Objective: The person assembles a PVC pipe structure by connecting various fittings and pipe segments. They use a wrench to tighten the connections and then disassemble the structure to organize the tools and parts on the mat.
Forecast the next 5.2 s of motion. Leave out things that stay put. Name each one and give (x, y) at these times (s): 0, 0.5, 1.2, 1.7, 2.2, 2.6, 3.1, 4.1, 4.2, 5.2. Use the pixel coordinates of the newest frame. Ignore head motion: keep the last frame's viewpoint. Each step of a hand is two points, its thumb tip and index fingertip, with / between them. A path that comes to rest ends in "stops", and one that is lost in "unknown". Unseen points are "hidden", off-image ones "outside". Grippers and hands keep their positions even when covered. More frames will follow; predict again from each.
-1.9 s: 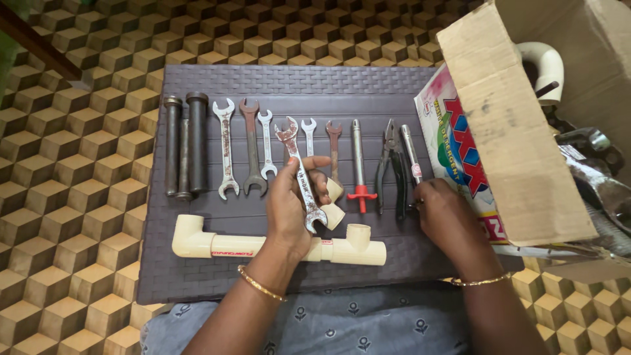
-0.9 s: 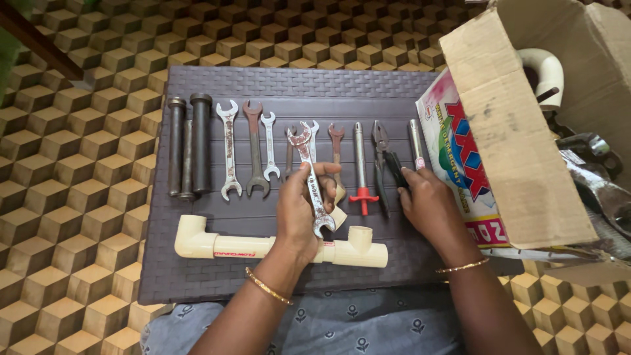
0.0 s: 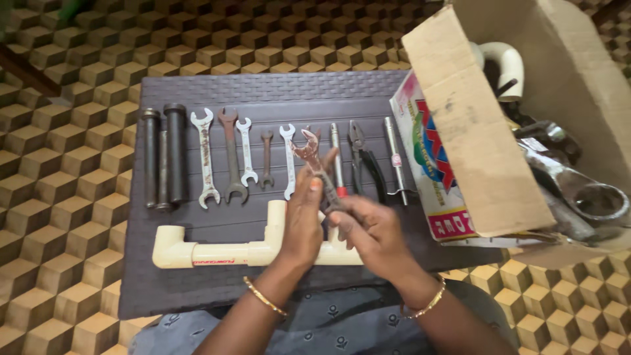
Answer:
rust-spotted silver wrench: (323, 179) (580, 101) hidden hidden hidden hidden hidden hidden hidden hidden
cream PVC elbow: (302, 209) (302, 209) (302, 209) (287, 214) (328, 187) (342, 179) (330, 176) (334, 165) (335, 164) (480, 95)
left hand: (312, 180)/(333, 156) (221, 149)/(252, 133) (190, 149)/(228, 131) (271, 157)/(276, 150) (313, 189)/(307, 156) (336, 204)/(316, 158) (340, 191)/(330, 187) (324, 182)/(337, 167) (326, 184)/(334, 169) (270, 154)/(279, 153)
right hand: (336, 215)/(330, 213) (595, 133)/(609, 136) (474, 185)/(481, 179) (313, 203)/(306, 173) (355, 177)/(359, 170) (371, 169)/(376, 163) (357, 177)/(373, 172) (343, 188)/(351, 169) (344, 186)/(345, 170) (497, 157)/(513, 143)

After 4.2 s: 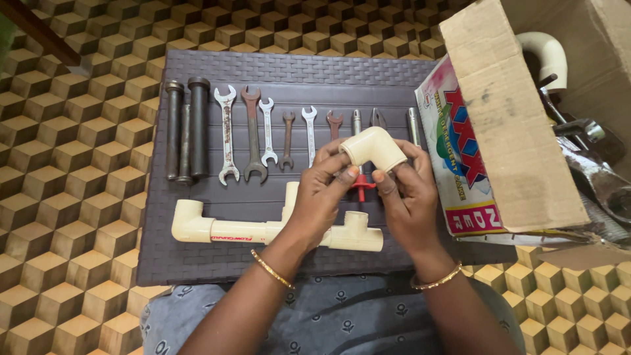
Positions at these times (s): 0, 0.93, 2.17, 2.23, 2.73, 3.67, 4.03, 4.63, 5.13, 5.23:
cream PVC elbow: (373, 147) (551, 77) stops
cream PVC pipe assembly: (275, 234) (275, 234) (300, 198) (305, 186) (307, 169) (290, 164) (284, 167) (294, 154) (302, 150) (300, 148)
left hand: (356, 169)/(364, 155) (302, 135)/(311, 134) (333, 171)/(317, 133) (327, 165)/(298, 124) (262, 135)/(295, 113) (265, 122)/(284, 130) (254, 127)/(275, 136) (251, 132)/(266, 126) (337, 168)/(330, 163) (338, 168)/(332, 163)
right hand: (375, 172)/(377, 156) (549, 149)/(568, 135) (350, 222)/(358, 199) (353, 221)/(364, 199) (367, 236)/(343, 233) (326, 237)/(338, 211) (330, 236)/(340, 210) (389, 194)/(376, 172) (394, 211)/(382, 189) (397, 207)/(381, 190)

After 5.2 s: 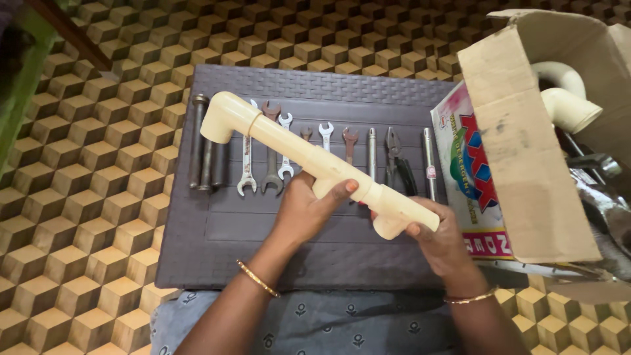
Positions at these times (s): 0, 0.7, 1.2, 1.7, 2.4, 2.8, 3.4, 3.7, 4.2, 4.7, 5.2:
cream PVC pipe assembly: (317, 163) (304, 157) (321, 163) (312, 162) (323, 161) (321, 155) outside outside (611, 118) (596, 114) (548, 61)
left hand: (353, 184)/(347, 178) (348, 186)/(338, 176) (372, 213)/(356, 199) (359, 191)/(343, 191) (365, 195)/(348, 191) (363, 187)/(346, 191) (283, 161)/(296, 125) (293, 151)/(310, 127) (299, 153)/(313, 131) (294, 152)/(311, 138) (252, 145)/(275, 133)
right hand: (410, 225)/(394, 206) (391, 219)/(398, 180) (358, 237)/(371, 216) (352, 233)/(365, 224) (346, 238)/(356, 222) (349, 236)/(361, 225) (618, 241)/outside outside outside outside (400, 219)/(416, 202)

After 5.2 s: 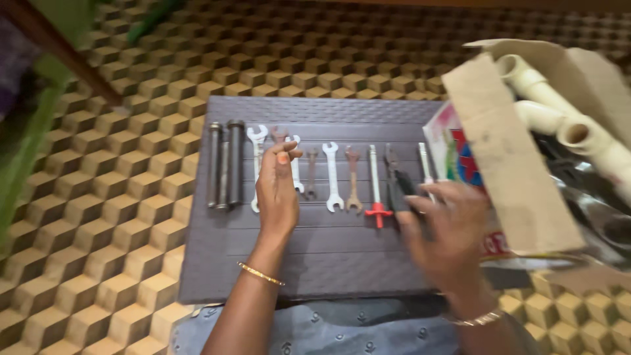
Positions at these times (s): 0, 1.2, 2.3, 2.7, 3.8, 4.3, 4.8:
thin dark metal rod: (224, 175) (224, 175) (228, 155) (346, 202) (368, 213) stops
thick black metal pin: (236, 164) (236, 164) (236, 164) (236, 164) (253, 154) (251, 170) (255, 193)
left hand: (278, 155)/(293, 146) (234, 171)/(231, 161) (235, 172)/(217, 174) (338, 194)/(330, 199) (259, 177)/(242, 155) (255, 196)/(236, 164) (249, 200)/(226, 175)
right hand: (407, 214)/(420, 199) (341, 250)/(347, 219) (341, 248)/(348, 219) (358, 223)/(355, 205) (369, 212)/(356, 218) stops

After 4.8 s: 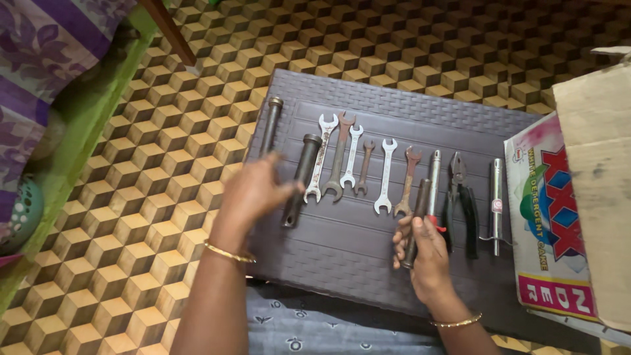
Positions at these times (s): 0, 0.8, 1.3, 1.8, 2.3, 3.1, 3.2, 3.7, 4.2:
thin dark metal rod: (417, 223) (408, 224) (416, 222) outside hidden hidden hidden hidden hidden
dark metal pin with shiny head: (268, 138) (283, 173) (286, 174) (288, 169) (284, 170) (281, 169) (280, 168) (281, 163) (365, 192)
left hand: (293, 184)/(275, 155) (272, 199)/(267, 158) (281, 189)/(277, 151) (285, 185)/(290, 157) (283, 182)/(291, 155) (282, 172)/(279, 147) (281, 169)/(278, 144) (290, 163)/(277, 152) (373, 179)/(366, 163)
right hand: (419, 221)/(402, 226) (412, 225)/(393, 221) (417, 230)/(407, 219) outside outside (425, 222)/(432, 211) (426, 223)/(432, 212) (418, 222)/(422, 213) (408, 225)/(399, 213)

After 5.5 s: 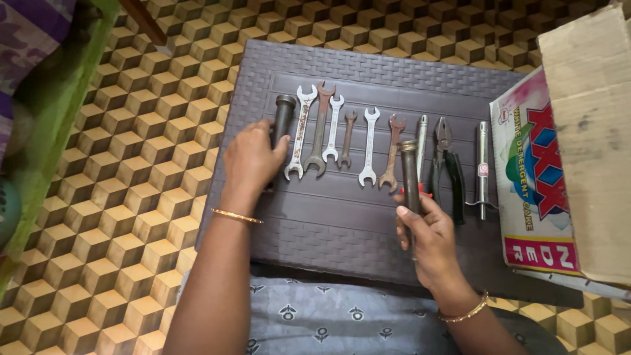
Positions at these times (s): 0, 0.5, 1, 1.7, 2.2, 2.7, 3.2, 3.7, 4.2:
dark metal pin with shiny head: (412, 195) (406, 196) (415, 187) outside outside outside outside outside outside
left hand: (286, 138)/(271, 124) (291, 134)/(268, 123) (301, 136)/(295, 127) (310, 154)/(296, 134) (309, 154)/(295, 137) (311, 153)/(297, 137) (315, 167)/(301, 146) (325, 165)/(310, 141) (336, 157)/(322, 133)
right hand: (400, 210)/(396, 200) (396, 213)/(393, 203) (415, 210)/(414, 192) outside outside outside outside outside outside

